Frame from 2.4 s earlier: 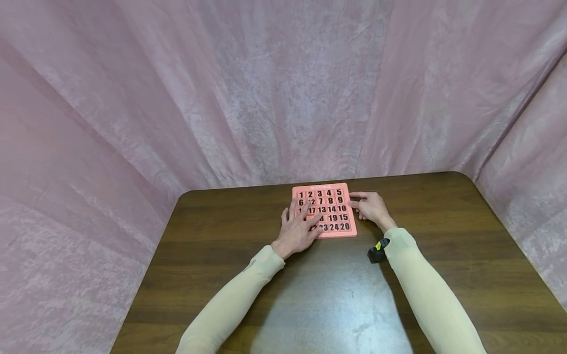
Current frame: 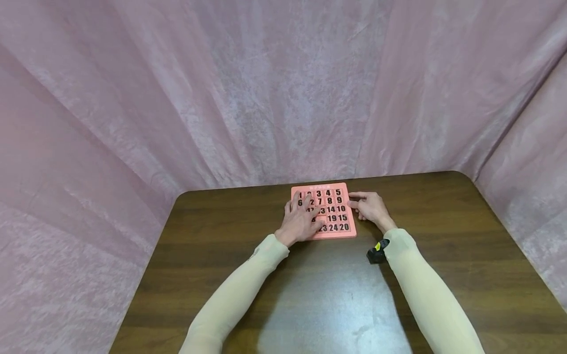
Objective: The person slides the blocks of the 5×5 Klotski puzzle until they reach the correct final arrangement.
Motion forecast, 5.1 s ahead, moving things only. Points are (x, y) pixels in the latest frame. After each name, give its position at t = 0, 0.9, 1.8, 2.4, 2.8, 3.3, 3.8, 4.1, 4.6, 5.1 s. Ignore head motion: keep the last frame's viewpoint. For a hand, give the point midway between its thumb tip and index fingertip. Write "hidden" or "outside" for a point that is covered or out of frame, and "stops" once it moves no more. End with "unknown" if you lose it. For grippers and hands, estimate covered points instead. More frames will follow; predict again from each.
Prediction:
left hand: (319, 212) (320, 221) (320, 207) (320, 215) (321, 219) (321, 217) (321, 209) (324, 226) (324, 225) (323, 220)

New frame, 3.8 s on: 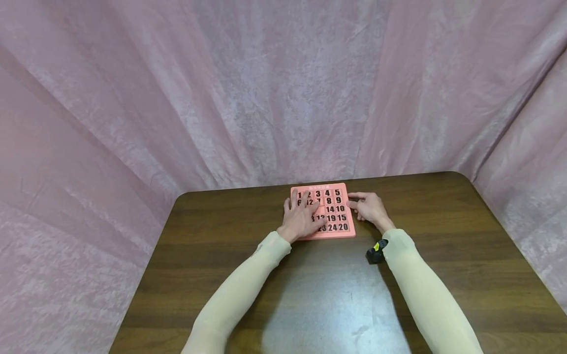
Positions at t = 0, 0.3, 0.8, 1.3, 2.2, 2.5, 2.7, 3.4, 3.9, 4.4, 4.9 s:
left hand: (320, 210) (323, 226) (323, 225) (323, 220) (311, 228) (314, 228) (316, 228) (318, 223) (313, 218) stops

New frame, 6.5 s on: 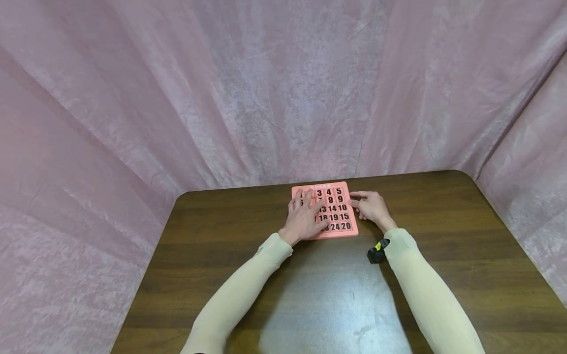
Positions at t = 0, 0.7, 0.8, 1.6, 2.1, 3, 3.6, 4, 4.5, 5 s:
left hand: (323, 209) (319, 206) (317, 207) (313, 207) (325, 207) (327, 206) (319, 206) (321, 205) (344, 204) (341, 204)

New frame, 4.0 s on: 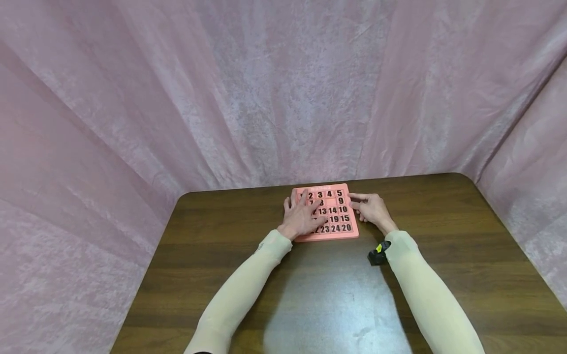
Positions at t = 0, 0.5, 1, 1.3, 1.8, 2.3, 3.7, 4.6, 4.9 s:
left hand: (321, 207) (344, 205) (342, 205) (337, 207) (332, 206) (330, 206) (340, 213) stops

